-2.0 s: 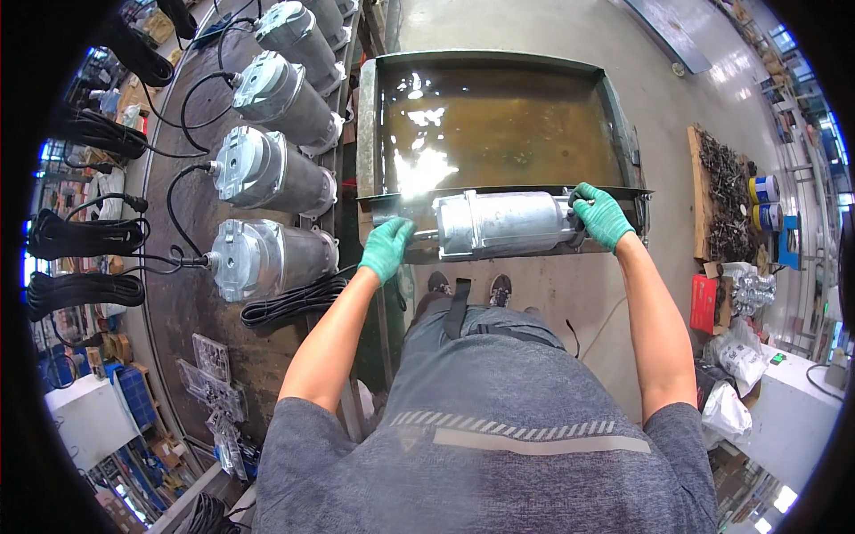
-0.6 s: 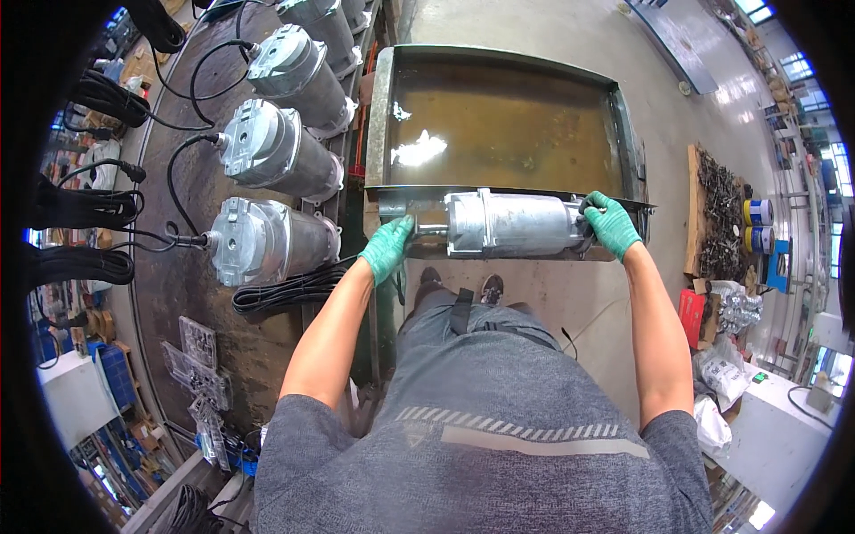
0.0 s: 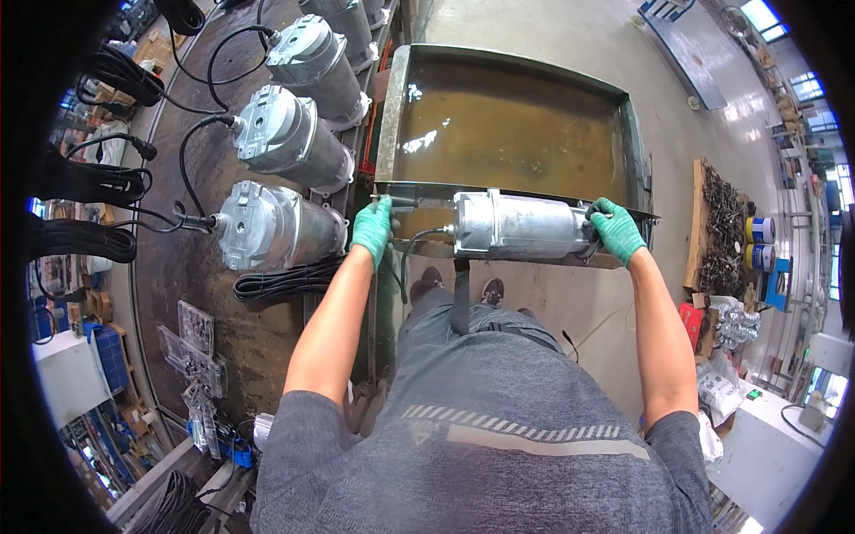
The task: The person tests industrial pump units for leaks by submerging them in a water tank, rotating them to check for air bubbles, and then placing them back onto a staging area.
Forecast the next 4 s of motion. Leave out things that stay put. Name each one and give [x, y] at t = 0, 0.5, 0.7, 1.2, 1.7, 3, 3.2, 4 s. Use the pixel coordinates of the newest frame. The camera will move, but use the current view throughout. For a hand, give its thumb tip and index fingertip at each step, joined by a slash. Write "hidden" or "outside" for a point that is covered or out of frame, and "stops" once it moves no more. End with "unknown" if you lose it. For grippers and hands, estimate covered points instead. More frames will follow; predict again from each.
silver pump unit: [524, 227] [542, 231] [551, 233] [570, 239] [582, 244] [592, 251] [592, 250] [562, 236]
metal air nozzle with hose: [593, 214] [586, 210] [579, 210] [581, 211] [588, 208] hidden hidden [675, 232]
left hand: [392, 197]/[395, 212] [477, 232]/[454, 198] [474, 234]/[451, 198] [469, 234]/[447, 202] [467, 232]/[446, 199] [465, 230]/[445, 199] [461, 230]/[443, 197] [455, 230]/[436, 198]
right hand: [592, 218]/[588, 218] [594, 225]/[598, 223] [594, 227]/[596, 223] [593, 226]/[595, 222] [598, 230]/[594, 219] [600, 227]/[591, 204] [595, 225]/[586, 204] [676, 240]/[675, 241]

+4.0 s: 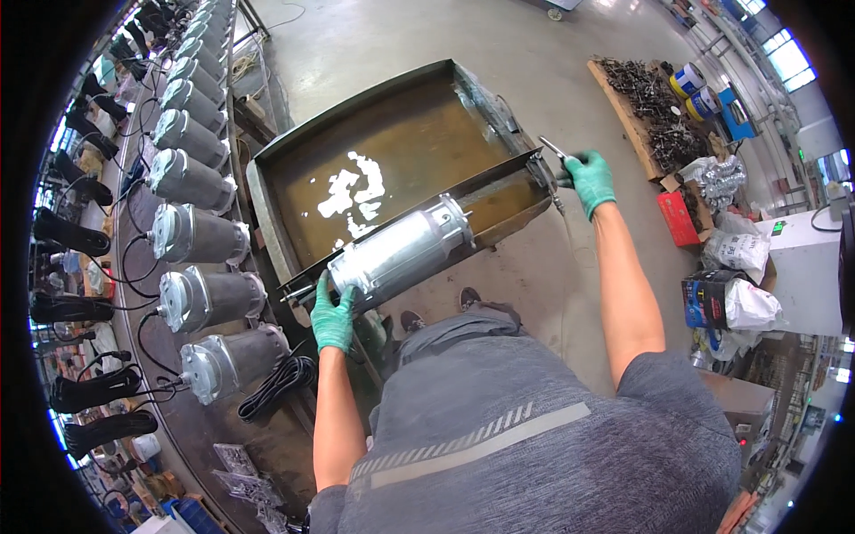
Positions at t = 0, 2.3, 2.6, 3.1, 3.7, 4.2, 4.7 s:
silver pump unit: [398, 254] [315, 424] [314, 475] [319, 485] [311, 480] stops
coiled black power cable: [277, 387] outside outside outside outside outside outside
right hand: [563, 159]/[564, 160] [361, 361]/[366, 368] [348, 436]/[353, 438] [351, 454]/[360, 447] [364, 321]/[374, 327] [388, 296]/[397, 304] [390, 290]/[397, 299]

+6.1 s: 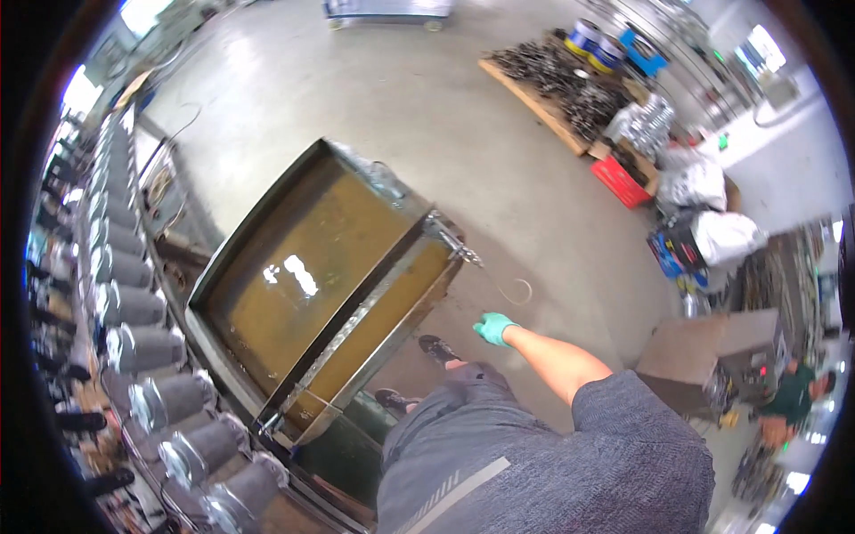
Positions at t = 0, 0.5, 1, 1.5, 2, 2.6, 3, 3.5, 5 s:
silver pump unit: [244, 497] [263, 472] [283, 445] [304, 418] [326, 384] [321, 377] [335, 340] [338, 330] [346, 353]
left hand: outside/[230, 525] [219, 401]/[229, 389] [197, 426]/[215, 428] [208, 488]/[235, 498] [244, 456]/[266, 466] [246, 450]/[259, 435] outside unknown
right hand: [474, 325]/[483, 325] [505, 389]/[511, 392] [431, 344]/[437, 340] [338, 350]/[334, 363] [347, 311]/[352, 313] [353, 307]/[362, 309] [352, 296]/[363, 301] [359, 286]/[367, 295] [364, 294]/[382, 293]

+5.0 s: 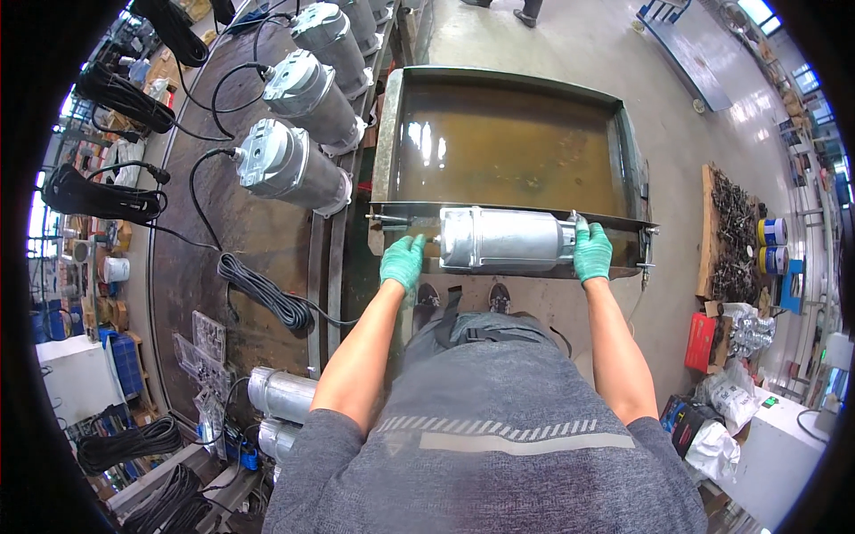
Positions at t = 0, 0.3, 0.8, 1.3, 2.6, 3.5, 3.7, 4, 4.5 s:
metal air nozzle with hose: [647, 256] [647, 256] [647, 256] [647, 256] [605, 246] [578, 243] [581, 243] stops
left hand: [423, 236]/[414, 243] [419, 257]/[408, 251] [469, 276]/[457, 279] [444, 281]/[431, 281] [458, 250]/[437, 212] [474, 253]/[445, 212] stops
right hand: [580, 221]/[584, 233] [580, 225]/[583, 234] [576, 223]/[580, 231] [569, 228]/[573, 235] [604, 255]/[605, 242] [581, 257]/[577, 251] [577, 253]/[587, 253] [573, 246]/[588, 253] [579, 246]/[595, 254]

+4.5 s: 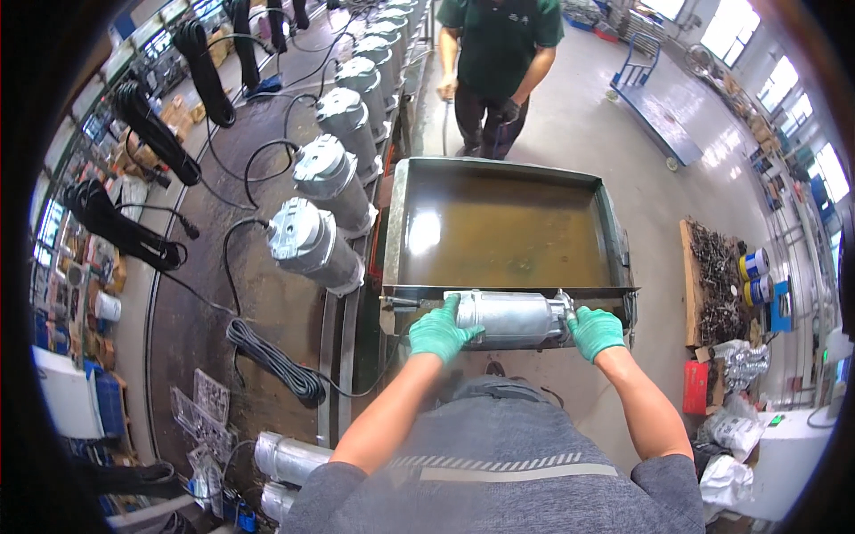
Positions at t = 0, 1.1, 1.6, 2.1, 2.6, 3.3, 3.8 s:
blue test lead with clips: hidden hidden hidden [393, 281] [397, 343] [415, 509] outside
left hand: [480, 331]/[453, 297] [381, 320]/[381, 309] [383, 292]/[386, 287] [393, 289]/[391, 283] [377, 321]/[375, 324] outside/[424, 531] outside
right hand: [569, 315]/[583, 321] [589, 317]/[601, 321] [591, 319]/[601, 326] [591, 321]/[600, 329] [588, 318]/[598, 324] [575, 317]/[580, 309] [573, 318]/[575, 307]

